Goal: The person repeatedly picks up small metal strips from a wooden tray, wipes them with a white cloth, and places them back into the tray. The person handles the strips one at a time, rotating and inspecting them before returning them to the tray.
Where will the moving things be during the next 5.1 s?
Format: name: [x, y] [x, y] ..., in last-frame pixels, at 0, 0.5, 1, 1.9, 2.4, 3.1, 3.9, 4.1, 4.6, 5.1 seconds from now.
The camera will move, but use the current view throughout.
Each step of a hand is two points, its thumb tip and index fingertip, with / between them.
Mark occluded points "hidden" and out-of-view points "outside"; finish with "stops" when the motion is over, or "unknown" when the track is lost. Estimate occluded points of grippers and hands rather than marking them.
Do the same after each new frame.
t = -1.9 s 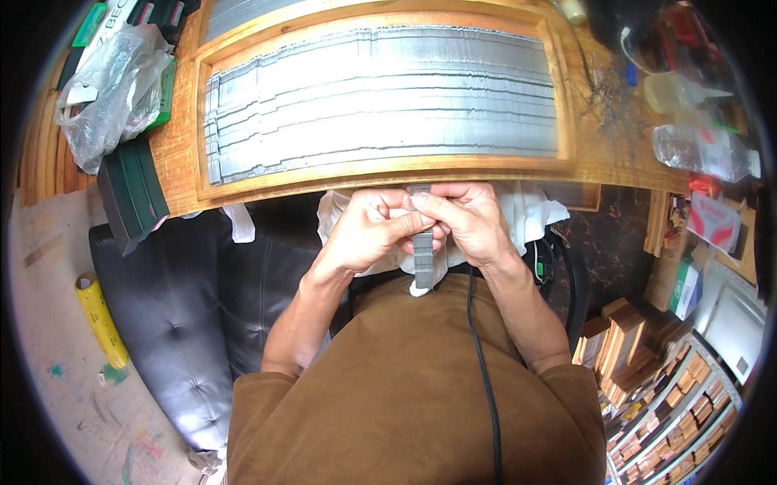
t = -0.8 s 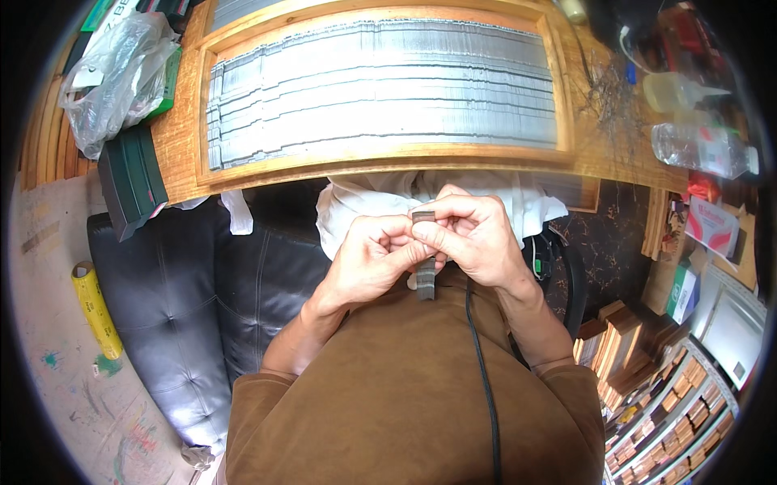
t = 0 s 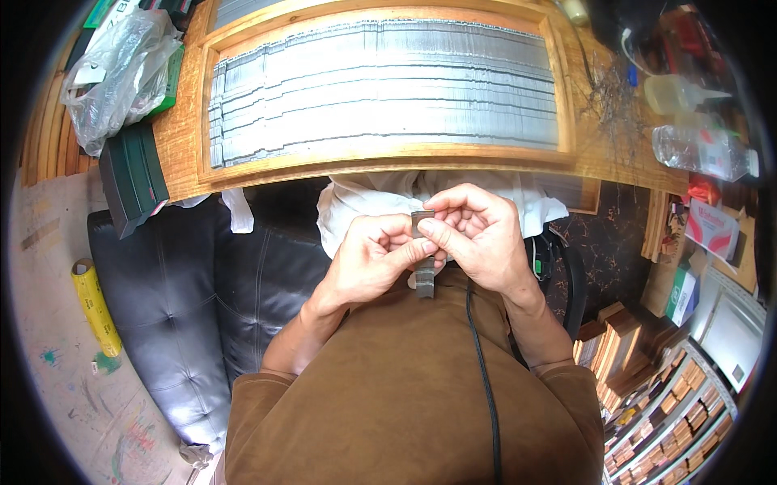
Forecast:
left hand: [432, 242]/[436, 248] [432, 242]/[429, 254] [431, 241]/[426, 255] [432, 242]/[432, 252] [435, 237]/[424, 256] [425, 228]/[430, 225] [440, 246]/[442, 250] stops
right hand: [425, 222]/[424, 208] [427, 222]/[428, 209] [428, 220]/[429, 212] [433, 220]/[431, 219] [434, 218]/[432, 216] [649, 119]/[642, 113] [431, 224]/[431, 220] [433, 225]/[430, 218] stops

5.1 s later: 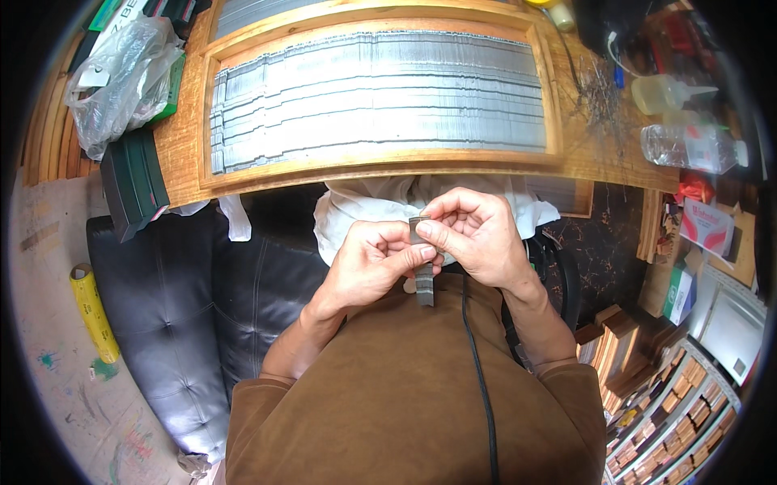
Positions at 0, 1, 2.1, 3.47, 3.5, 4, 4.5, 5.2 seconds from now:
bundle of thin metal strips: [424, 263] [423, 263] [523, 213] [424, 230] [424, 230] [425, 228] [419, 235] [418, 260]
left hand: [433, 249]/[436, 254] [432, 248]/[435, 256] [412, 228]/[418, 221] [430, 205]/[435, 198] [429, 204]/[434, 197] [428, 202]/[431, 193] [429, 215]/[431, 215] [426, 243]/[431, 245]
right hand: [422, 225]/[421, 219] [424, 228]/[421, 223] [544, 159]/[539, 155] [427, 292]/[424, 281] [427, 292]/[423, 281] [424, 289]/[420, 276] [428, 261]/[441, 257] [414, 227]/[412, 224]

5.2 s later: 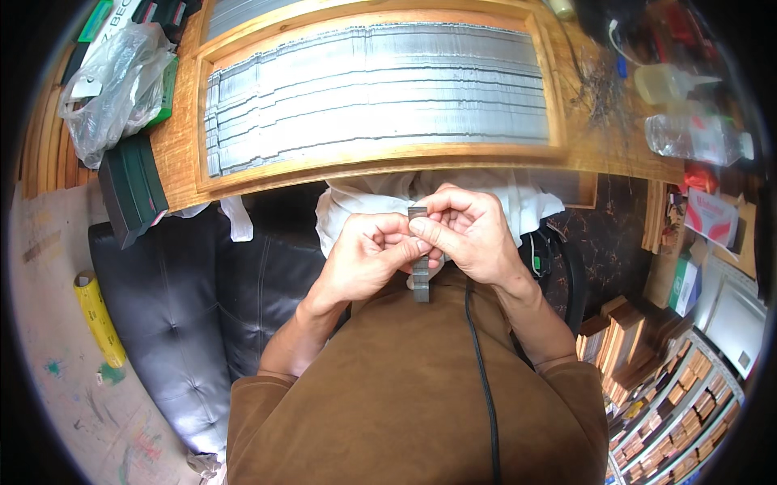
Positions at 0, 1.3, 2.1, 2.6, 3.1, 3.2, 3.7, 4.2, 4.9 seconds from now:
right hand: [416, 224]/[414, 221] [424, 222]/[422, 209] [430, 217]/[430, 207] [427, 216]/[423, 214] [553, 155]/[543, 150] [652, 124]/[642, 116] [436, 216]/[433, 213] [427, 223]/[426, 213] [423, 224]/[421, 219]

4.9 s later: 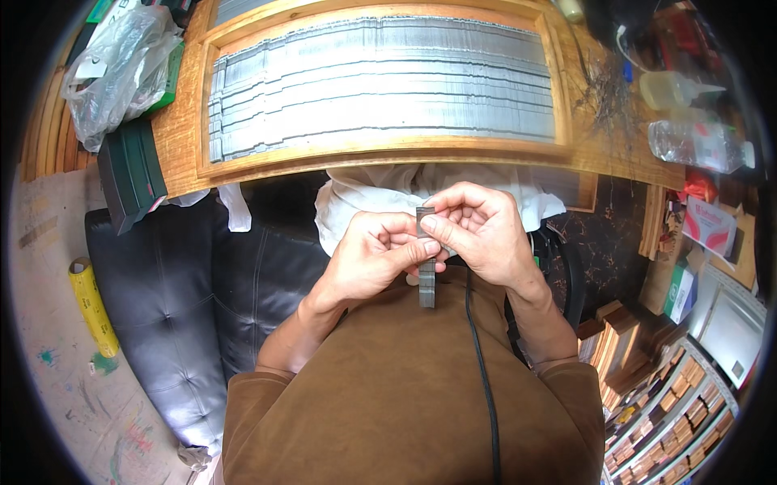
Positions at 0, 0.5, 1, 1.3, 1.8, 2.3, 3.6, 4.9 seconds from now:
bundle of thin metal strips: [426, 259] [425, 258] [424, 256] [423, 256] [427, 259] [428, 258] [554, 197] [428, 219]
left hand: [436, 243]/[442, 243] [434, 243]/[440, 241] [432, 241]/[439, 240] [432, 241]/[438, 242] [435, 242]/[442, 240] [437, 240]/[442, 243] [419, 215]/[428, 209] [435, 193]/[438, 192]
right hand: [426, 218]/[424, 212] [425, 221]/[421, 211] [424, 219]/[421, 209] [424, 216]/[421, 210] [425, 216]/[422, 214] [430, 212]/[425, 214] [586, 144]/[577, 136] [421, 284]/[417, 276]

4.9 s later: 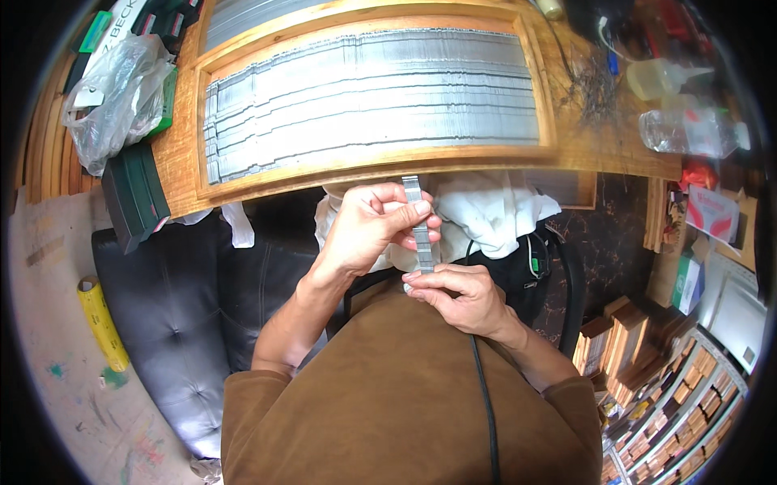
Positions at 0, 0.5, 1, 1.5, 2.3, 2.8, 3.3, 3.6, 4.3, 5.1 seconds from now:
bundle of thin metal strips: [420, 228] [413, 237] [416, 262] [415, 263] [418, 264] [418, 263] [421, 261] [422, 260] [444, 248] [428, 260]
left hand: [424, 203]/[429, 201] [421, 217]/[421, 222] [423, 242]/[429, 247] [422, 248]/[432, 244] [425, 249]/[433, 246] [425, 245]/[433, 245] [426, 241]/[433, 245] [426, 239]/[435, 243] [418, 232]/[426, 223] [431, 242]/[440, 240]
right hand: [417, 292]/[413, 284] [430, 258]/[443, 259] [406, 224]/[404, 223] [409, 231]/[404, 223] [412, 224]/[411, 219] [415, 220]/[413, 216] [419, 218]/[417, 214] [423, 216]/[419, 212] [448, 205]/[444, 204] [423, 222]/[418, 222]

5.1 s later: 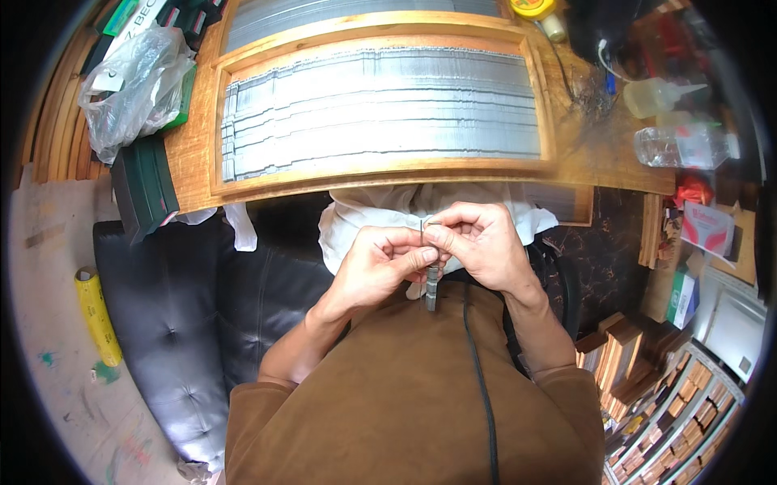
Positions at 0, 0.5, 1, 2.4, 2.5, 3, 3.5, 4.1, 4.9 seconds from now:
bundle of thin metal strips: [432, 267] [422, 258] [413, 247] [419, 267] [419, 267] [420, 268] [420, 268] [422, 267] [587, 174]
left hand: [435, 249]/[444, 248] [429, 240]/[435, 243] [419, 229]/[424, 228] [424, 251]/[431, 251] [424, 251]/[431, 252] [425, 251]/[432, 255] [424, 251]/[432, 253] [425, 249]/[432, 250] [422, 236]/[429, 229]
right hand: [428, 230]/[424, 230] [417, 215]/[414, 216] [410, 210]/[405, 211] [414, 234]/[407, 222] [414, 234]/[408, 219] [415, 226]/[414, 220] [415, 226]/[413, 219] [421, 222]/[417, 219] [626, 142]/[617, 135]

